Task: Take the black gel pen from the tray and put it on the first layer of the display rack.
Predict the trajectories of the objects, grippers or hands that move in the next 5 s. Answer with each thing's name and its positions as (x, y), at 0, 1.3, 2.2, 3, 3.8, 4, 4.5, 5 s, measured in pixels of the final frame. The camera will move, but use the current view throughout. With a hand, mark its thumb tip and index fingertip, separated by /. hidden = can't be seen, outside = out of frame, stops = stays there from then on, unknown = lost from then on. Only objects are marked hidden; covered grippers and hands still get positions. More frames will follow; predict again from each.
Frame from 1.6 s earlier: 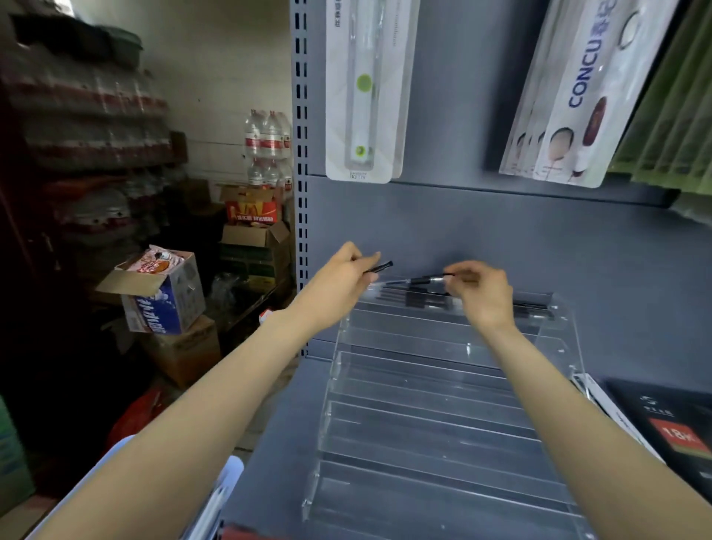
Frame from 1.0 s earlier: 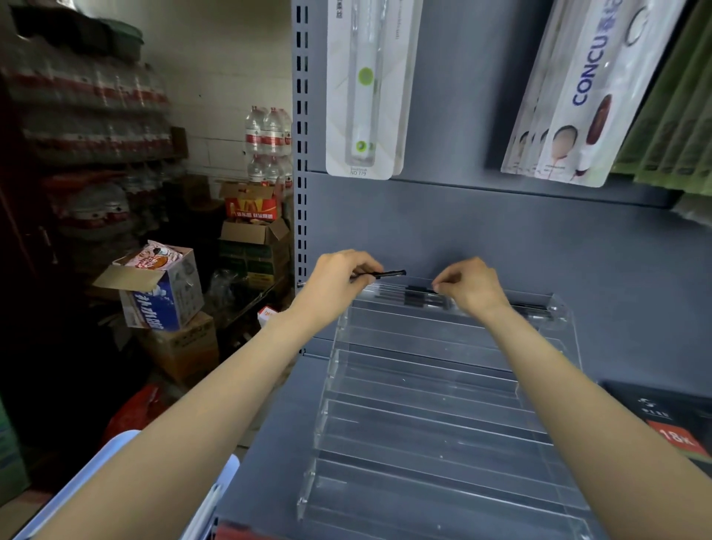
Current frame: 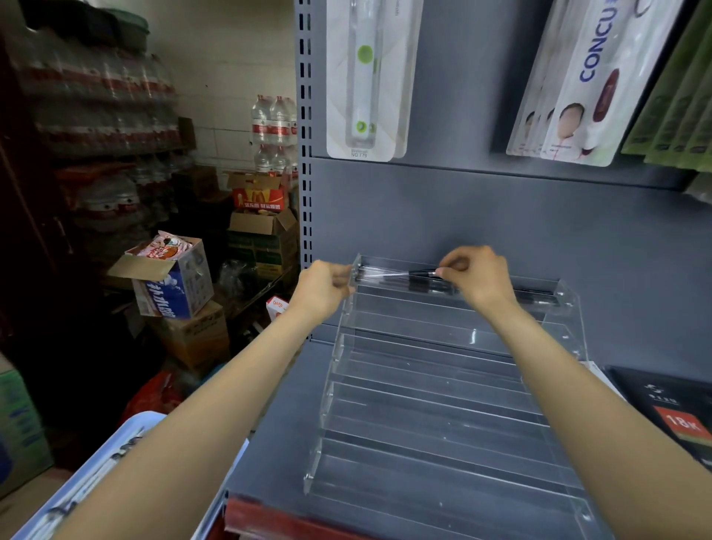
black gel pen: hidden hidden outside (87, 414) (398, 264) (420, 259) (410, 271) (408, 276)
black gel pen: hidden hidden outside (76, 389) (341, 261) (345, 254) (346, 261) (349, 265)
left hand: (354, 288)/(349, 266) (84, 439)/(101, 427) outside (89, 387)/(99, 397) (343, 262)/(352, 255) (341, 256)/(354, 234) (364, 257)/(374, 247) (367, 262)/(378, 252)
right hand: (439, 268)/(440, 265) (125, 432)/(126, 424) outside (77, 436)/(77, 438) (438, 260)/(437, 260) (462, 256)/(461, 253) (446, 269)/(444, 267) (449, 271)/(436, 273)

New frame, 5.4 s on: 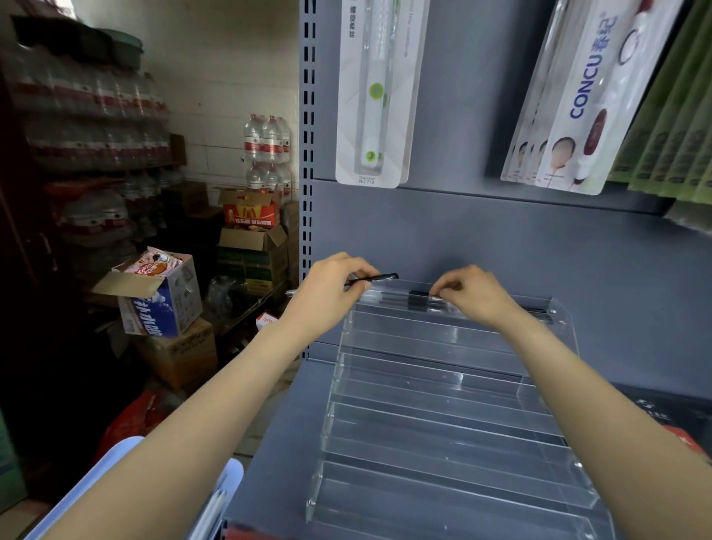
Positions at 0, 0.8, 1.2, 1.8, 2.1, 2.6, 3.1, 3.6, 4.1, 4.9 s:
black gel pen: (349, 283) (373, 285) (415, 283) (402, 290) (393, 289) hidden hidden hidden hidden hidden
left hand: (367, 280)/(379, 270) (392, 287)/(398, 279) (359, 291)/(344, 261) (351, 293)/(366, 279) (347, 287)/(355, 274) (181, 390)/(188, 381) outside outside outside outside
right hand: (443, 290)/(430, 296) (419, 278)/(413, 273) (457, 282)/(454, 283) (443, 290)/(431, 290) (415, 291)/(409, 284) (200, 397)/(196, 387) outside outside outside outside

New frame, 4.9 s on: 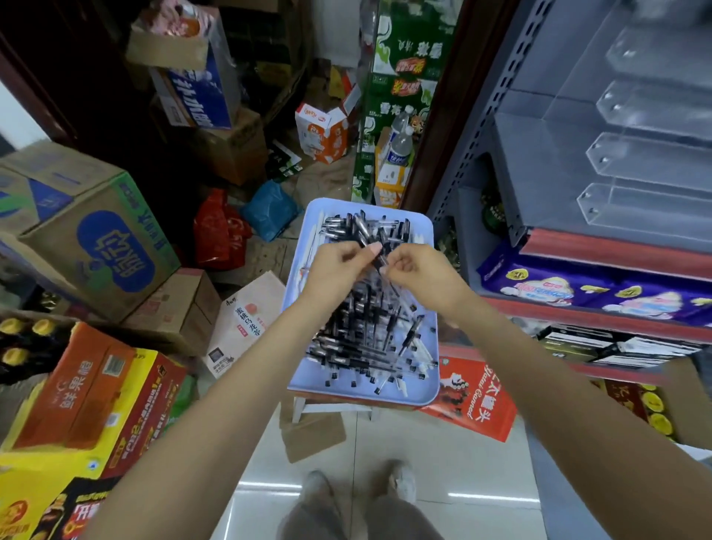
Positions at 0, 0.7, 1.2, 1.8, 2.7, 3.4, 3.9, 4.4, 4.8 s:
black gel pen: (384, 262) outside outside outside hidden hidden hidden hidden hidden
black gel pen: (365, 243) (700, 36) outside outside outside outside hidden hidden hidden
left hand: (377, 245)/(369, 270) outside/(701, 50) outside outside outside outside (574, 77)/(575, 71) (326, 310)/(331, 299) (319, 357)/(323, 326)
right hand: (379, 266)/(387, 271) outside outside outside outside outside (614, 93)/(593, 85) (383, 311)/(373, 303) (376, 353)/(372, 338)

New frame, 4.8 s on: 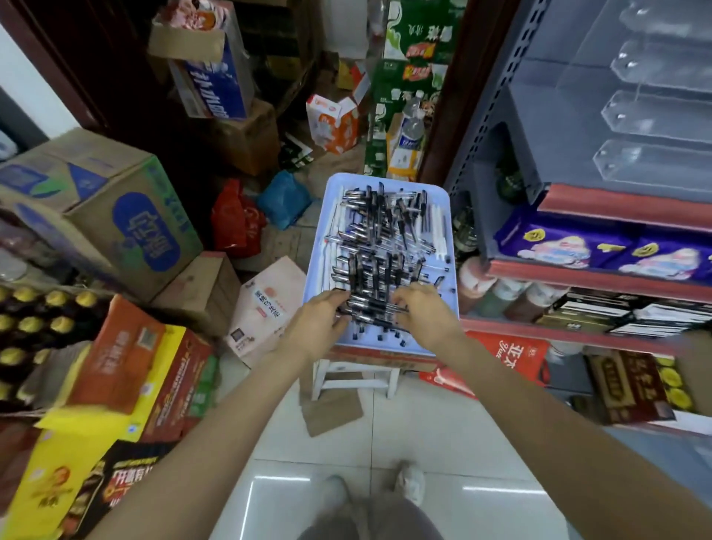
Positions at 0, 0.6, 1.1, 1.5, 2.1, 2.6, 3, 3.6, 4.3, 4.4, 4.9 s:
black gel pen: (384, 306) (388, 287) (468, 239) (700, 157) outside outside outside outside hidden hidden hidden
black gel pen: (354, 311) (366, 279) (456, 204) (679, 145) outside outside outside outside outside outside outside
left hand: (347, 313)/(349, 285) (366, 287)/(358, 279) (465, 211)/(451, 232) outside/(701, 141) outside outside outside outside outside outside outside
right hand: (399, 309)/(395, 297) (401, 295)/(402, 295) (467, 241)/(473, 240) (706, 148)/(709, 132) outside outside outside outside outside stops

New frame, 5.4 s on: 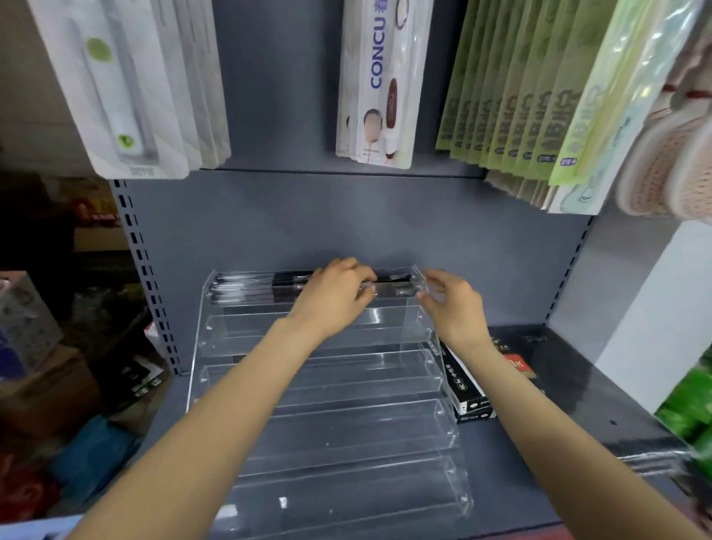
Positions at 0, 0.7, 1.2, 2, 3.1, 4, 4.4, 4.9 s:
black gel pen: hidden hidden hidden outside outside (323, 332) (366, 280) (374, 280)
black gel pen: hidden hidden hidden outside outside (271, 321) (331, 263) (338, 265)
left hand: (373, 282)/(373, 274) (136, 519)/(147, 514) outside outside outside (282, 333)/(273, 349) (330, 272)/(331, 277) (340, 277)/(334, 273)
right hand: (421, 291)/(423, 271) outside/(209, 538) outside outside outside (386, 336)/(385, 326) (416, 294)/(432, 272) (412, 293)/(411, 276)

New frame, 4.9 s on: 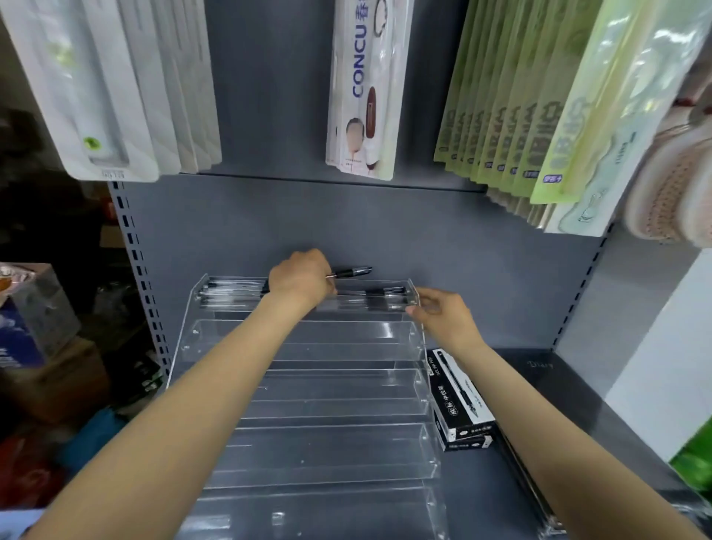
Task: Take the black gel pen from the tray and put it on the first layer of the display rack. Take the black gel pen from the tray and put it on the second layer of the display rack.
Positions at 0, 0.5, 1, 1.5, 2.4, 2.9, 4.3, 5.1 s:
black gel pen: (330, 275) (365, 280) (369, 292) (372, 293) hidden hidden hidden hidden
black gel pen: hidden hidden hidden hidden hidden outside outside (355, 380)
black gel pen: hidden hidden hidden hidden hidden outside outside (221, 370)
left hand: (332, 288)/(327, 283) (356, 282)/(368, 267) (359, 294)/(367, 287) (361, 297)/(361, 283) outside outside outside (236, 399)/(217, 416)
right hand: (405, 308)/(406, 290) (407, 307)/(406, 288) (408, 306)/(408, 287) (412, 307)/(413, 283) outside outside outside (385, 378)/(385, 380)

